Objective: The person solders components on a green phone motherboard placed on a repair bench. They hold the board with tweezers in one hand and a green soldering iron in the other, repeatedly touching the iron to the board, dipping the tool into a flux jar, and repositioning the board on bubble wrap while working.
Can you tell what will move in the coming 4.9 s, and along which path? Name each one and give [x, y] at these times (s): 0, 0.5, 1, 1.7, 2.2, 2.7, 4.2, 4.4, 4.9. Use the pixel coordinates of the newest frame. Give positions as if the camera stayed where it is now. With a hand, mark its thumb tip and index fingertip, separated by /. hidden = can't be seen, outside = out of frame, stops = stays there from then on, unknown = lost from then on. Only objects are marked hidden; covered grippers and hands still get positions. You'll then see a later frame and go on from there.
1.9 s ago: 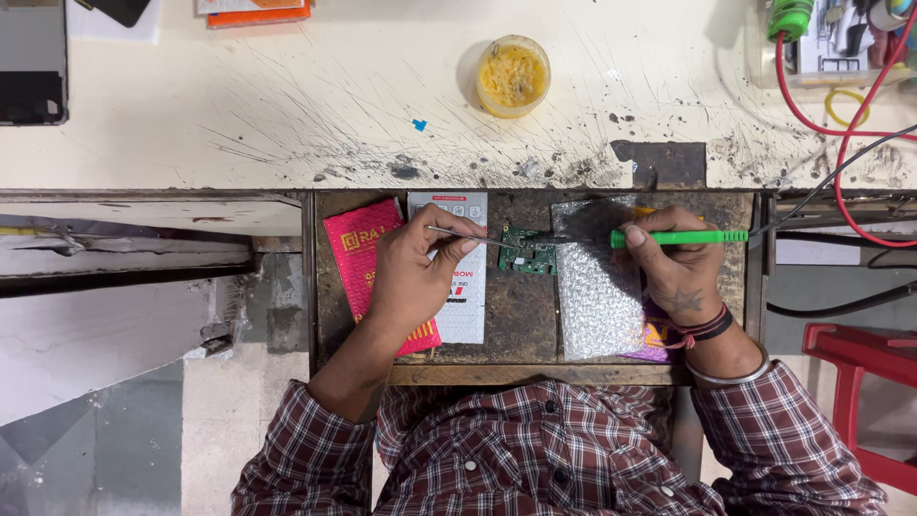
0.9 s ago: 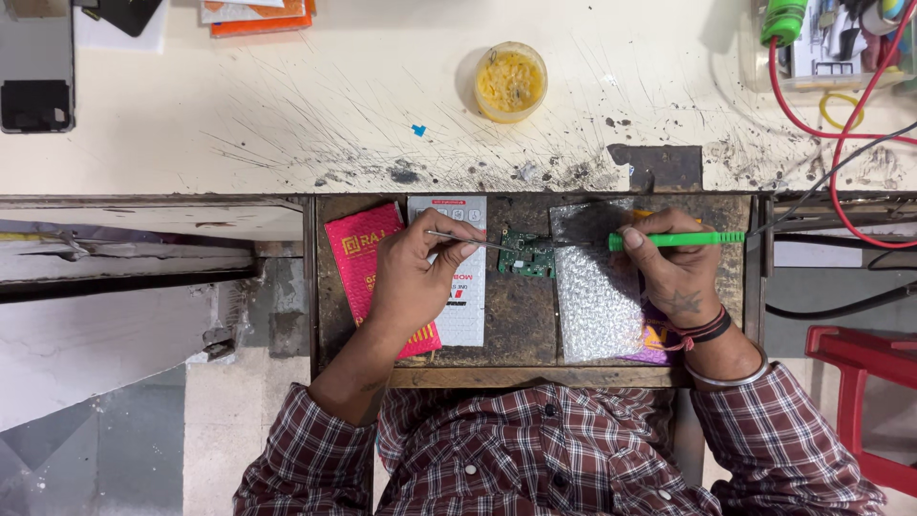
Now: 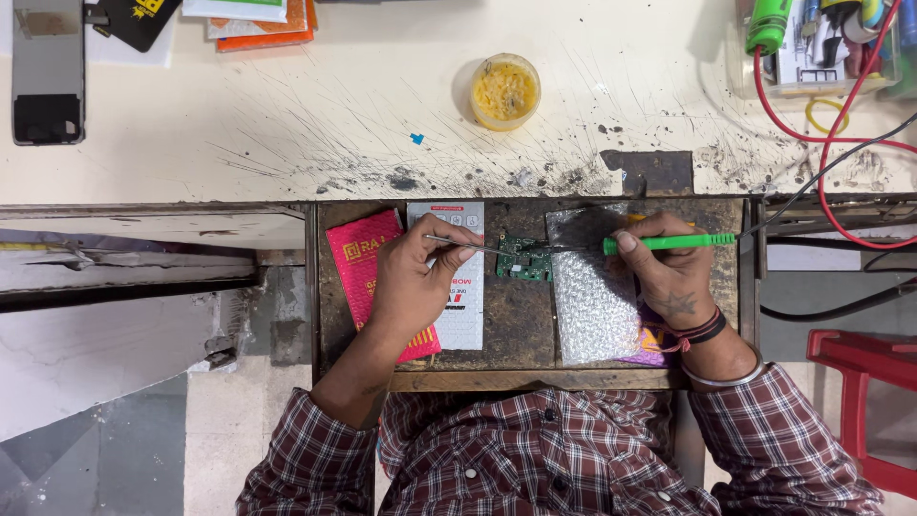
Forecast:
green soldering iron with black cord: [640, 244] [663, 253] [715, 340] [548, 376] [524, 383] [509, 348] [413, 275] [421, 270] [460, 245]
metal tweezers: [468, 245] [462, 248] [483, 240] [515, 278] hidden hidden [547, 364] stops
left hand: [471, 247]/[462, 242] [471, 253]/[466, 244] [486, 268]/[482, 232] [505, 313]/[510, 264] [515, 314]/[531, 252] [492, 378]/[491, 288] [452, 291]/[434, 246] [462, 287]/[446, 244] [500, 262]/[490, 226]
right hand: [623, 235]/[625, 240] [649, 251]/[650, 247] [744, 357]/[717, 327] [566, 380]/[532, 362] [552, 368]/[511, 351] [559, 355]/[539, 352] [856, 37]/[803, 21] outside outside

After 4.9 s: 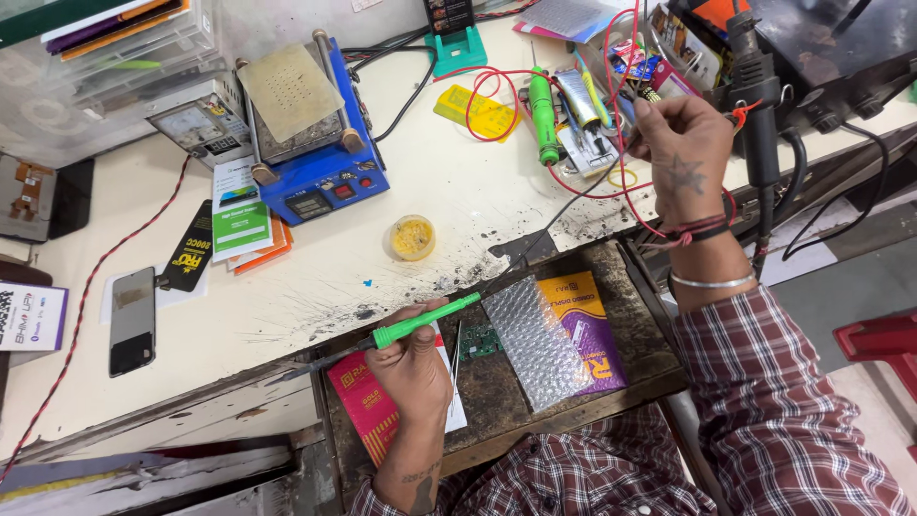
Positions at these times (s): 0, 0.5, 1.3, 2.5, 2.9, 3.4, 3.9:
green soldering iron with black cord: [401, 328] [419, 310] [427, 283] [638, 196] [662, 120] [683, 86] [704, 66]
left hand: [428, 329]/[419, 310] [443, 315]/[440, 291] [453, 288]/[458, 266] [641, 209]/[642, 205] [649, 160]/[662, 147] [679, 106]/[677, 72] [653, 119]/[669, 83]
right hand: [640, 102]/[646, 115] [681, 155]/[684, 163] [652, 147]/[651, 122] [695, 100]/[705, 88] [646, 118]/[666, 109] [685, 110]/[708, 100] [707, 63]/[724, 62]

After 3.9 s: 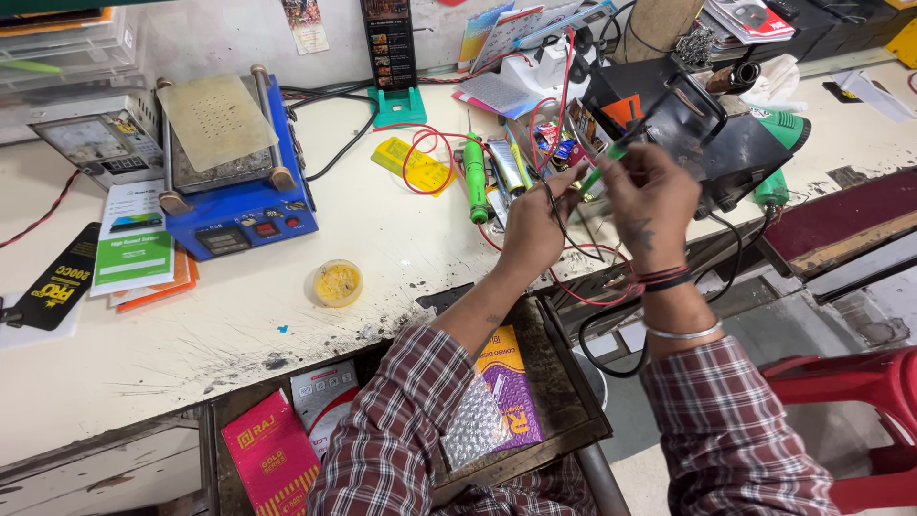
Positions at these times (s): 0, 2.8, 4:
green soldering iron with black cord: [606, 161] hidden [810, 396]
left hand: [565, 198]/[578, 170] [557, 181]/[555, 183] [573, 218]/[553, 205]

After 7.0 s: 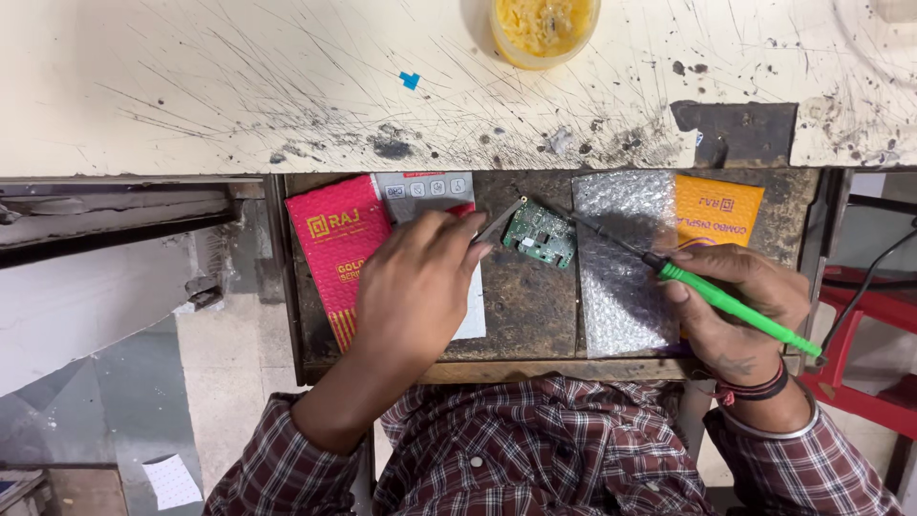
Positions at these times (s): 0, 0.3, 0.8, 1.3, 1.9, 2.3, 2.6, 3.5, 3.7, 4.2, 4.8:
green soldering iron with black cord: [695, 285] [700, 281] [679, 281] [679, 277] [693, 289] [708, 289] [707, 291] [712, 302] stops
metal tweezers: [493, 226] [468, 225] [475, 212] [480, 211] [486, 230] [495, 224] [497, 237] [497, 246] stops
left hand: [487, 249]/[478, 215] [487, 230]/[477, 219] [496, 224]/[482, 203] [501, 218]/[489, 208] [506, 232]/[492, 221] [517, 230]/[502, 218] [516, 240]/[503, 230] [515, 248]/[500, 238] stops
right hand: [673, 277]/[685, 259] [688, 274]/[691, 256] [659, 271]/[661, 260] [661, 270]/[664, 260] [674, 279]/[675, 268] [686, 279]/[686, 268] [686, 282]/[688, 268] [688, 294]/[687, 277] stops

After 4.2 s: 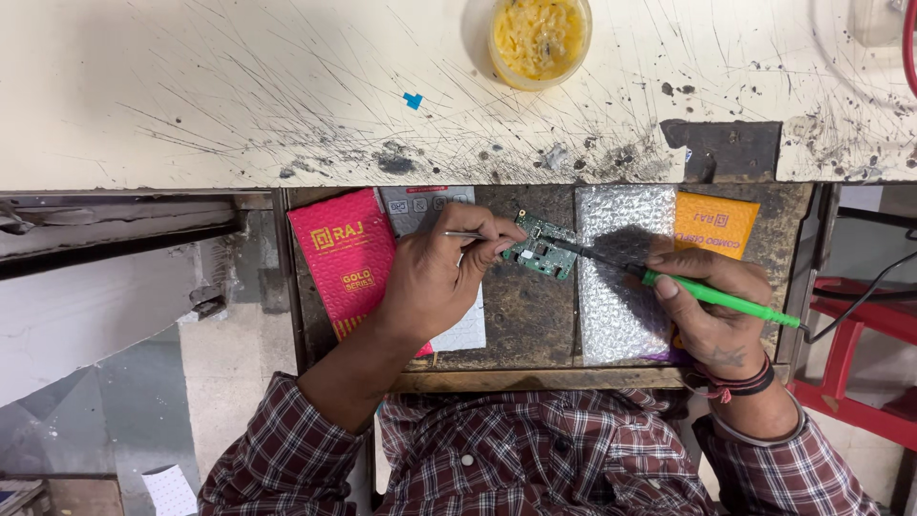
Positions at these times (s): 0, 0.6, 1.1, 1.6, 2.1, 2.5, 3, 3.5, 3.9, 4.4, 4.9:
green soldering iron with black cord: [678, 285] [679, 284] [673, 280] [657, 267] stops
right hand: [660, 277]/[657, 263] [662, 276]/[659, 262] [656, 274]/[653, 259] [641, 264]/[637, 250] stops

